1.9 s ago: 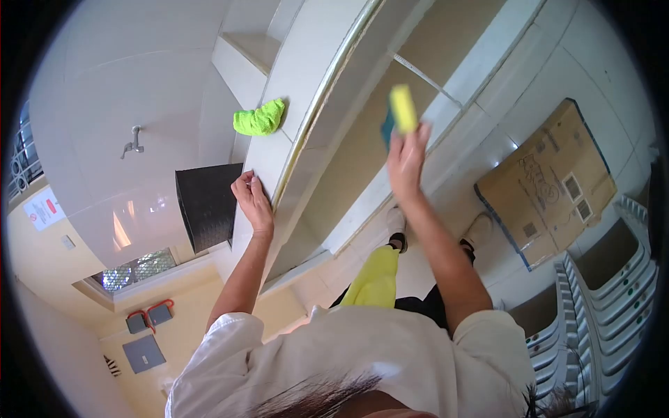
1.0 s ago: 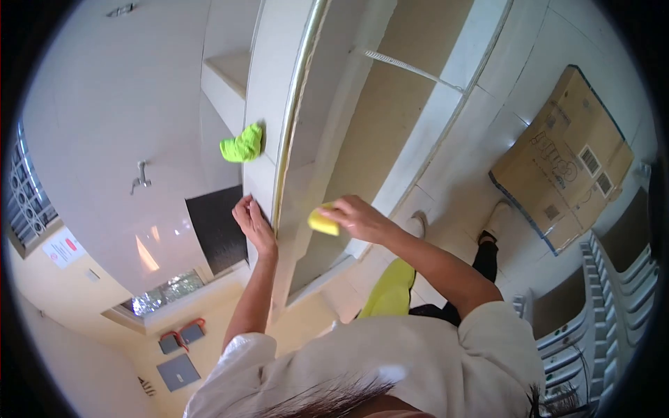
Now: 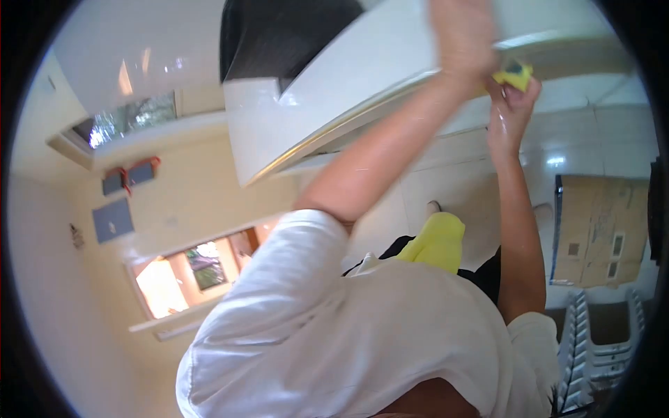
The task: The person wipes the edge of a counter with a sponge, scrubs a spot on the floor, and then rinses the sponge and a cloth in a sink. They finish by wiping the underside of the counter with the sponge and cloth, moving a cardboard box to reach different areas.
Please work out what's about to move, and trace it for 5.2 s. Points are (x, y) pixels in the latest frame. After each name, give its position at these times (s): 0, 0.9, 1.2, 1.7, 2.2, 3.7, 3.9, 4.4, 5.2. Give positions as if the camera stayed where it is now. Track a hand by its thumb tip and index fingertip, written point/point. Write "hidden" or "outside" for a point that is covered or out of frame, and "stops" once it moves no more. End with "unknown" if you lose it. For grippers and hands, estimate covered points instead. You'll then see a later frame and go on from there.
yellow and green sponge: (512, 75) (266, 177) (264, 176) (350, 128) (514, 65) (581, 55) (532, 61) (495, 59) hidden
left hand: outside (266, 178)/(264, 176) (270, 174)/(267, 170) (351, 131)/(349, 124) (508, 71)/(512, 68) (543, 74)/(550, 70) (527, 75)/(537, 71) (503, 70)/(522, 65) unknown
right hand: (488, 76)/(513, 68) (269, 173)/(269, 171) (271, 169)/(270, 166) (353, 122)/(357, 111) (528, 60)/(535, 59) (568, 64)/(572, 62) (540, 71)/(544, 64) (501, 76)/(506, 68) unknown

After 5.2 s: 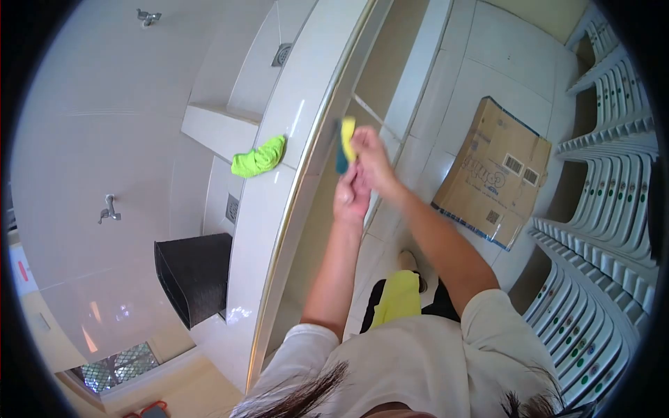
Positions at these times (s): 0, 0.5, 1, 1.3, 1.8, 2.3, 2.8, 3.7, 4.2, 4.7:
yellow and green sponge: (346, 144) (344, 130) (378, 95) (356, 81) (370, 76) hidden hidden outside outside outside
left hand: (349, 164)/(353, 157) (340, 148)/(340, 143) (400, 101)/(396, 98) (371, 82)/(372, 77) (367, 84)/(367, 85) (366, 84)/(365, 85) (394, 3)/(396, 1) outside outside outside
right hand: (347, 142)/(348, 136) (342, 131)/(343, 125) (389, 78)/(386, 77) (368, 63)/(364, 63) (368, 61)/(364, 64) (365, 34)/(362, 42) outside outside outside outside

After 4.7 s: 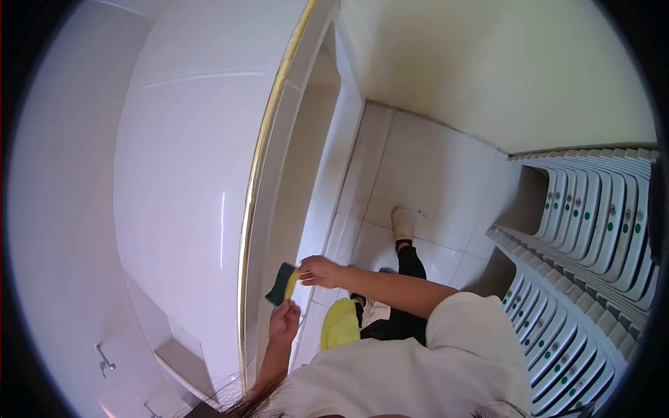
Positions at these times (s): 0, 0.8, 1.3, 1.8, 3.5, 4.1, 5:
yellow and green sponge: (283, 284) (430, 107) (421, 198) (423, 237) (438, 171) (403, 193) (449, 193)
left hand: (285, 302)/(285, 298) (432, 122)/(424, 105) (411, 196)/(416, 190) (409, 240)/(416, 232) (385, 202)/(383, 202) (380, 206)/(378, 205) (387, 207)/(384, 206)
right hand: (300, 275)/(297, 271) (431, 128)/(435, 112) (431, 194)/(419, 190) (427, 234)/(425, 234) (435, 176)/(438, 171) (398, 202)/(396, 201) (449, 191)/(452, 187)

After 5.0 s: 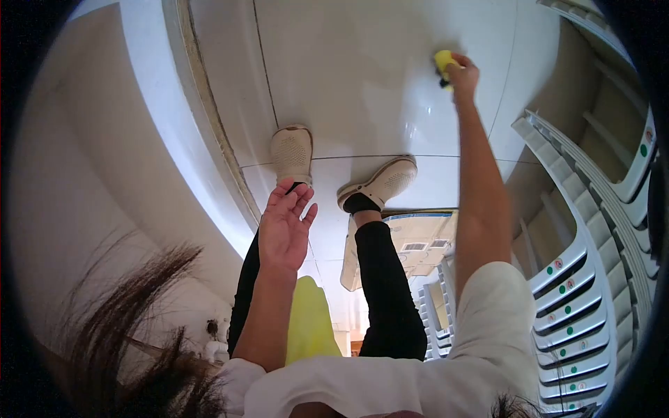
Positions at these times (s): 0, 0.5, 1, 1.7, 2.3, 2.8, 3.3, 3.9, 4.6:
yellow and green sponge: (444, 66) (340, 175) (533, 340) outside outside outside outside (331, 409) (343, 397)
left hand: (294, 193)/(290, 180) (301, 183)/(294, 167) (253, 214)/(250, 188) outside (607, 328)/(607, 333) (470, 375)/(473, 369) (425, 351)/(424, 347) (398, 375)/(399, 373) (410, 360)/(411, 357)
right hand: (444, 62)/(448, 52) (345, 168)/(339, 161) (540, 342)/(549, 315) outside outside outside outside (329, 411)/(330, 407) (341, 399)/(341, 397)

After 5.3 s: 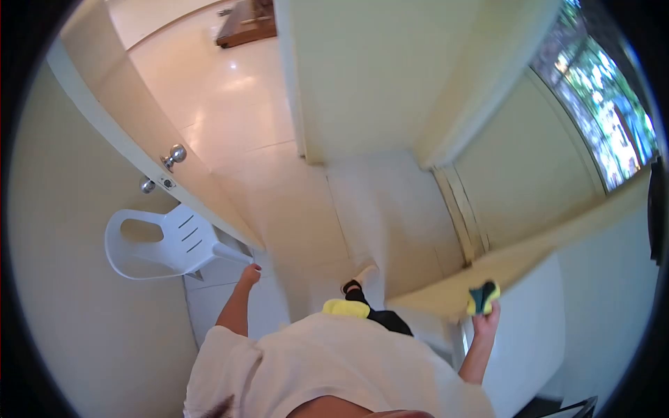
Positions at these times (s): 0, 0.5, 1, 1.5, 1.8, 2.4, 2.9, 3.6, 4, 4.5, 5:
yellow and green sponge: (483, 298) (510, 219) (525, 162) (527, 166) (517, 151) (516, 124) (516, 77) (496, 109) (490, 124) (480, 145) (430, 152)
cream door with metal grille: (554, 141) (554, 141) (554, 141) (560, 139) (554, 140) (561, 142) (558, 134) (553, 119) (546, 79) (602, 184) (602, 184)
left hand: (255, 271)/(257, 266) (321, 189)/(324, 185) (509, 94)/(510, 94) (547, 92)/(548, 89) (548, 95)/(548, 92) (559, 105)/(558, 101) (563, 103)/(562, 98) (563, 99)/(562, 94) (560, 90)/(558, 87) (493, 107)/(493, 104) (398, 296)/(393, 297)
right hand: (490, 295)/(486, 285) (517, 218)/(513, 211) (530, 164)/(526, 160) (532, 167)/(528, 165) (524, 153)/(517, 149) (524, 121)/(515, 115) (519, 78)/(517, 76) (503, 108)/(502, 110) (532, 92)/(532, 92) (482, 136)/(479, 136) (446, 133)/(443, 134)

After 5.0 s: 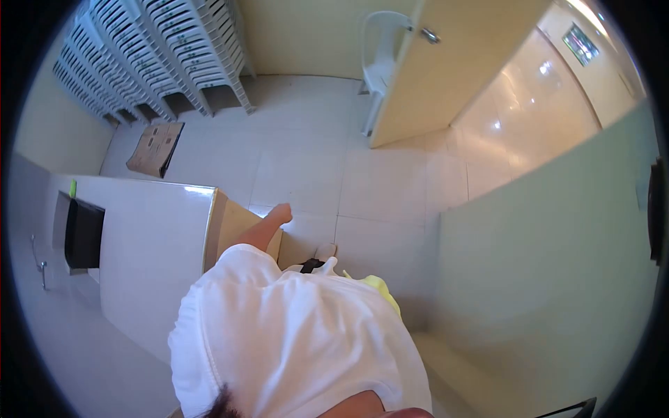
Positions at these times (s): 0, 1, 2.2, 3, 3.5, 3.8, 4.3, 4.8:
yellow and green sponge: (409, 320) (415, 137) (257, 75) (133, 96) (123, 97) (95, 118) (54, 169) (43, 229)
left hand: (287, 212)/(289, 211) (250, 189)/(252, 188) (161, 150)/(161, 149) (108, 136)/(107, 137) (63, 165)/(61, 163) (63, 179)/(61, 179) (26, 206)/(22, 210) (25, 227)/(27, 231)
right hand: (424, 354)/(424, 352) (424, 133)/(425, 130) (256, 69)/(257, 68) (132, 91)/(131, 91) (122, 93)/(121, 93) (94, 113)/(93, 113) (52, 164)/(51, 166) (41, 225)/(41, 229)

